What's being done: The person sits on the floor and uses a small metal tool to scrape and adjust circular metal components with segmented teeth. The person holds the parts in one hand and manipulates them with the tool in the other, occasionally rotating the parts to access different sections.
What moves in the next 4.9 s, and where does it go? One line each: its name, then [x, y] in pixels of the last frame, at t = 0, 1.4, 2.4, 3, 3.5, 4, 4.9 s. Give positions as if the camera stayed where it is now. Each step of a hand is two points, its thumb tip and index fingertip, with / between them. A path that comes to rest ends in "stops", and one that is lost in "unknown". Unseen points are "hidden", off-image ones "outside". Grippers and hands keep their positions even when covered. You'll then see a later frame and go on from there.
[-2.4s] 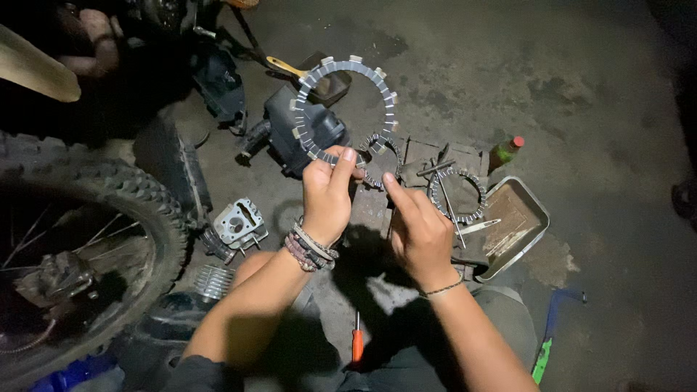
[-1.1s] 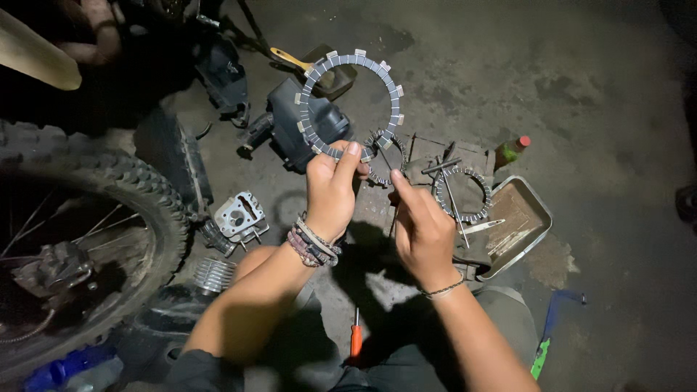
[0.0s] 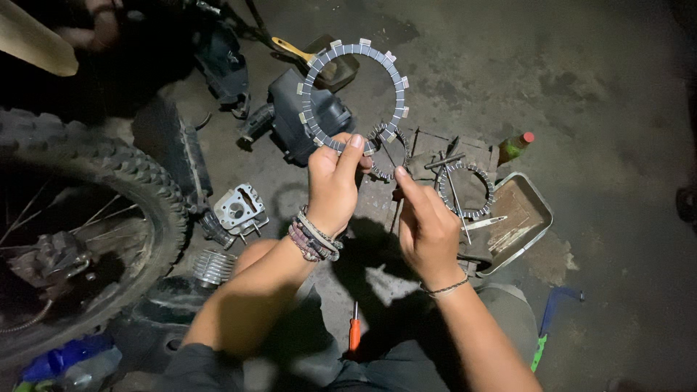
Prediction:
left hand: [357, 138]/[367, 153] [367, 146]/[376, 166] [359, 142]/[369, 162] stops

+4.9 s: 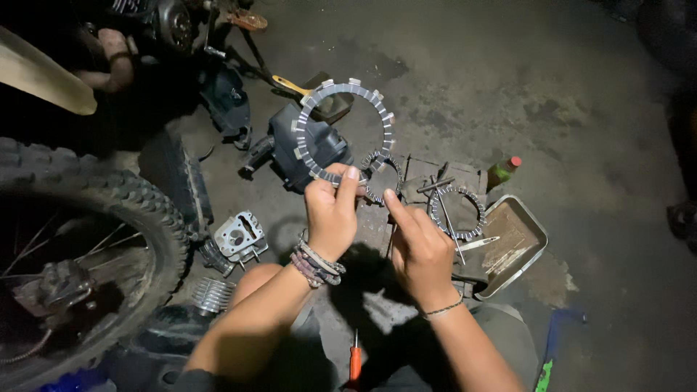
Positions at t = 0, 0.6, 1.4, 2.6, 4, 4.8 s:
left hand: [352, 170]/[361, 185] [358, 173]/[367, 190] [342, 159]/[354, 172] [345, 161]/[355, 177] [348, 167]/[359, 183] [349, 166]/[359, 183]

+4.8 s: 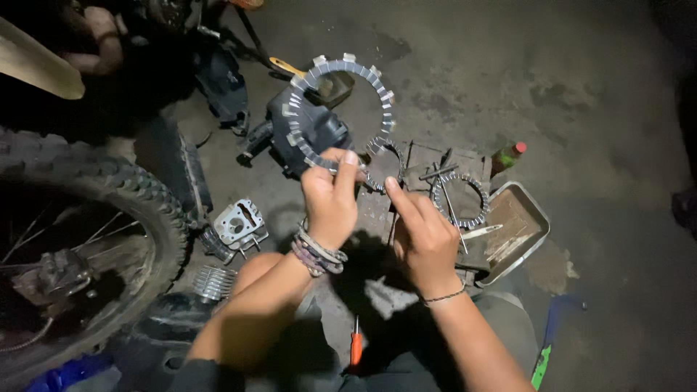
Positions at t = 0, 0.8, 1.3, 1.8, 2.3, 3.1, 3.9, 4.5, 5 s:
toothed clutch friction ring: [339, 115] [353, 124] [355, 128] [354, 127] [310, 101] [362, 125] [365, 131] [339, 111] [313, 101]
left hand: [349, 154]/[360, 171] [358, 160]/[367, 179] [361, 160]/[368, 180] [359, 162]/[369, 180] [322, 139]/[333, 156] [364, 164]/[373, 179] [367, 169]/[375, 186] [348, 154]/[356, 170] [327, 143]/[339, 158]

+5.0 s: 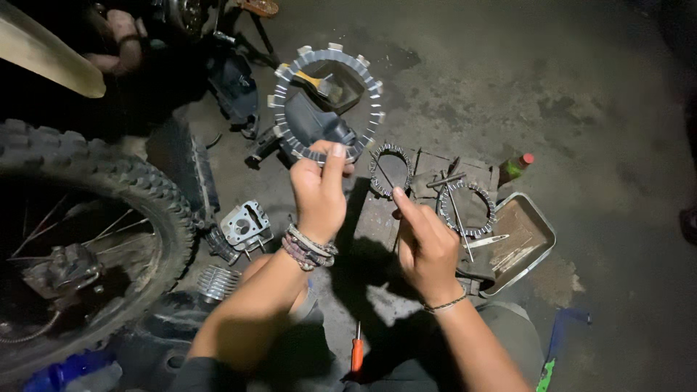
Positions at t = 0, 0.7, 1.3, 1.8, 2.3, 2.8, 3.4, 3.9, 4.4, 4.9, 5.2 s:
toothed clutch friction ring: [327, 106] [353, 119] [372, 128] [319, 102] [347, 113] [363, 126] [376, 132] [314, 102] [348, 114] [370, 132] [373, 133]
thin metal saw blade: [387, 177] [388, 174] [394, 166] [385, 177] [388, 177] [392, 173] [398, 168] [388, 178] [388, 177] [393, 171] [393, 165]
left hand: [339, 148]/[350, 162] [358, 158]/[367, 175] [374, 165]/[383, 183] [331, 142]/[341, 157] [354, 151]/[365, 166] [367, 163]/[376, 181] [375, 167]/[379, 186] [325, 137]/[335, 152] [355, 152]/[365, 169] [376, 172]/[382, 188] [376, 171]/[383, 189]
right hand: [411, 220]/[396, 193] [412, 218]/[395, 189] [412, 209]/[401, 178] [411, 221]/[392, 194] [413, 219]/[395, 192] [414, 218]/[398, 187] [415, 215]/[401, 185] [414, 224]/[397, 196] [410, 219]/[395, 191] [410, 216]/[398, 185] [414, 209]/[400, 179]

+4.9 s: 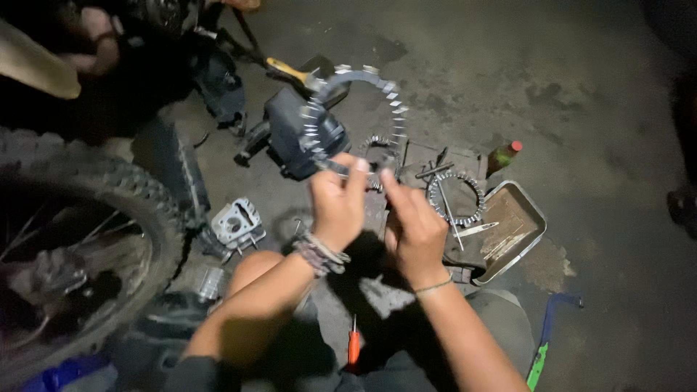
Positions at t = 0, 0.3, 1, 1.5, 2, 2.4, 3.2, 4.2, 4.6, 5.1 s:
toothed clutch friction ring: [354, 122] [356, 123] [288, 88] [336, 102] [348, 109] [358, 115] [351, 109] [337, 98] [400, 144] [339, 97]
thin metal saw blade: [379, 161] [379, 155] [373, 165] [375, 167] [375, 163] [377, 147] [377, 158] [398, 151] stops
left hand: [362, 162]/[368, 179] [361, 161]/[369, 179] [303, 130]/[316, 145] [341, 144]/[351, 161] [349, 151]/[358, 169] [356, 153]/[364, 172] [351, 150]/[364, 167] [341, 142]/[355, 156] [379, 162]/[382, 160] [341, 138]/[356, 142]
right hand: [397, 206]/[384, 175] [401, 199]/[385, 168] [401, 208]/[381, 182] [398, 208]/[383, 183] [397, 205]/[381, 177] [399, 202]/[385, 173] [399, 205]/[383, 174] [409, 197]/[405, 170] [414, 202]/[401, 177] [416, 205]/[405, 168]

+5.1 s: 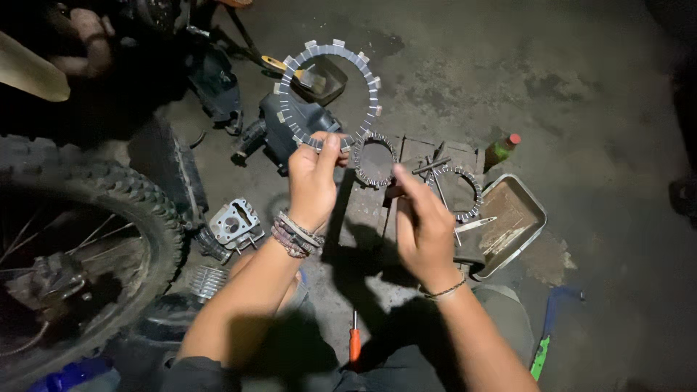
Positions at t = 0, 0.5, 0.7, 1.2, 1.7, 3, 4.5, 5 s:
toothed clutch friction ring: [329, 96] [340, 101] [340, 101] [337, 101] [363, 118] [363, 125] [318, 95] [329, 98]
thin metal saw blade: [388, 154] [381, 150] [377, 153] [371, 156] [377, 146] [375, 150] [374, 156] [364, 160]
left hand: [332, 137]/[348, 141] [343, 141]/[355, 146] [345, 141]/[356, 145] [342, 141]/[351, 145] [364, 158]/[371, 165] [363, 161]/[370, 174] [325, 138]/[338, 152] [333, 140]/[344, 154]
right hand: [409, 202]/[396, 166] [403, 206]/[389, 172] [399, 204]/[384, 171] [397, 205]/[379, 173] [403, 200]/[386, 165] [399, 202]/[384, 170] [396, 207]/[381, 169] [389, 208]/[371, 180]

